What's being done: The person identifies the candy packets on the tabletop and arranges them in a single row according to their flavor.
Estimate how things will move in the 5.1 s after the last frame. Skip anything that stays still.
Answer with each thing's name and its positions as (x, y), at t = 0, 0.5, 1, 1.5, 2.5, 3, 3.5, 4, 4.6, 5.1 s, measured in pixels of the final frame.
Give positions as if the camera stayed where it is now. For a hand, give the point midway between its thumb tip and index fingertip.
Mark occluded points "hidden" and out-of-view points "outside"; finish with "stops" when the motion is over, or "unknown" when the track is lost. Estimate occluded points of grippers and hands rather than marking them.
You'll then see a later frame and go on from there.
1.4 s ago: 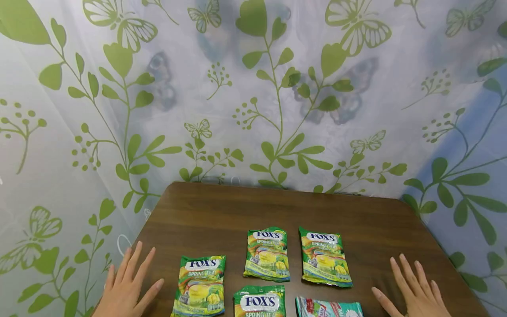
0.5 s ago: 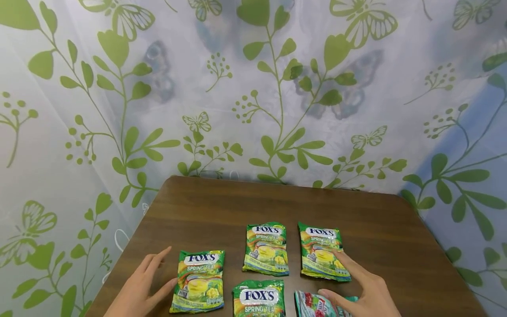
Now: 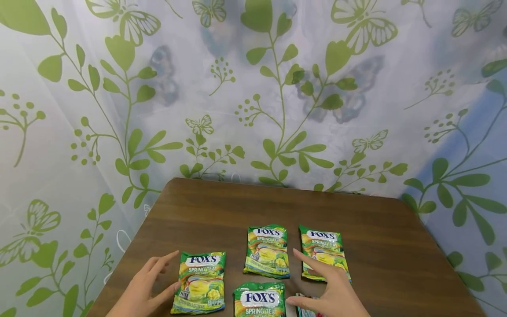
green Fox's Spring Tea candy packet: (200, 283) (200, 283) (200, 283) (200, 283) (200, 283) (200, 282) (201, 282) (201, 278) (199, 249) (193, 222)
left hand: (183, 268) (186, 269) (187, 273) (189, 274) (191, 277) (194, 279) (195, 281) (196, 276) (193, 248) (187, 219)
right hand: (295, 273) (277, 266) (261, 260) (243, 262) (224, 273) (218, 277) (217, 279) (217, 276) (214, 248) (208, 222)

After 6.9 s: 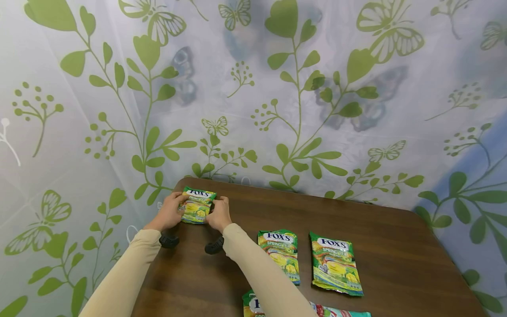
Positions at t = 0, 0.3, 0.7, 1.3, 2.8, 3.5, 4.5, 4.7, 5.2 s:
left hand: (190, 204) (196, 204) (201, 207) (207, 223) (251, 257) (261, 258) (267, 255) stops
right hand: (212, 210) (213, 212) (214, 217) (221, 234) (259, 255) (280, 255) (287, 255) stops

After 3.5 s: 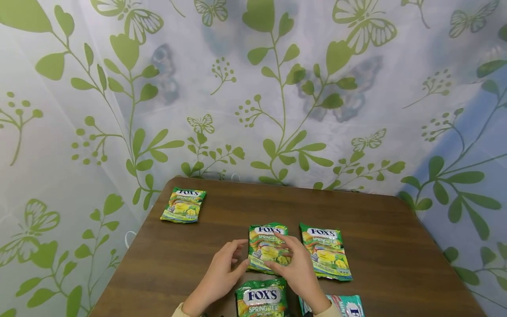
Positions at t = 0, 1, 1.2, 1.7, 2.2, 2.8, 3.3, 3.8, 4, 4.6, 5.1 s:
green Fox's Spring Tea candy packet: (269, 248) (269, 249) (269, 249) (268, 249) (268, 249) (268, 250) (266, 250) (259, 245) (256, 241) (246, 227) (240, 217)
left hand: (253, 252) (259, 249) (261, 249) (262, 249) (263, 250) (263, 250) (260, 250) (252, 244) (249, 241) (239, 226) (233, 215)
right hand: (272, 248) (279, 248) (278, 248) (278, 249) (277, 250) (277, 250) (273, 249) (267, 244) (264, 240) (255, 226) (248, 215)

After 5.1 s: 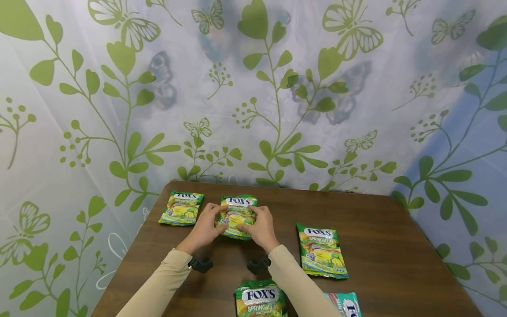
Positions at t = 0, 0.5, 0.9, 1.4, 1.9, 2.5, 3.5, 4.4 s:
green Fox's Spring Tea candy packet: (238, 217) (232, 211) stops
left hand: (231, 216) (225, 211) (224, 209) (224, 210) (223, 210) (224, 211) (235, 215) (252, 244)
right hand: (246, 216) (241, 211) (240, 209) (240, 208) (239, 209) (240, 209) (253, 215) (276, 246)

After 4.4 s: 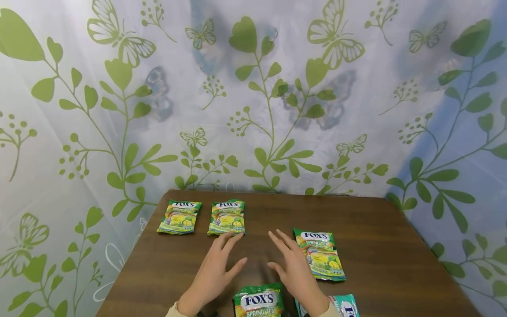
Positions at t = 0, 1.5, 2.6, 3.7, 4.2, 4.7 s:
left hand: (248, 248) (290, 268) (309, 260) (313, 253) stops
right hand: (272, 249) (308, 269) (336, 257) (333, 251) stops

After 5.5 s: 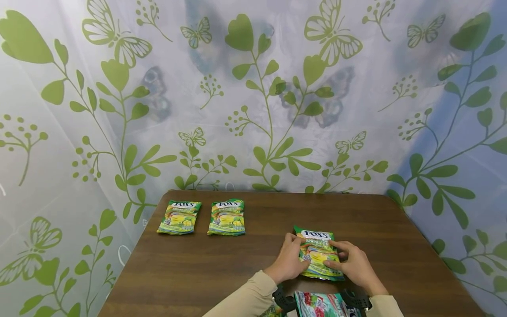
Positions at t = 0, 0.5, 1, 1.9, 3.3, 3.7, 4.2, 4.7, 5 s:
green Fox's Spring Tea candy packet: (318, 254) (313, 252) (301, 248) (280, 229) (274, 216) stops
left hand: (312, 251) (306, 251) (295, 247) (274, 228) (269, 215) (269, 215) (267, 215) (265, 216) (264, 218)
right hand: (330, 253) (324, 252) (314, 247) (292, 227) (286, 215) (287, 215) (287, 215) (291, 221) (291, 228)

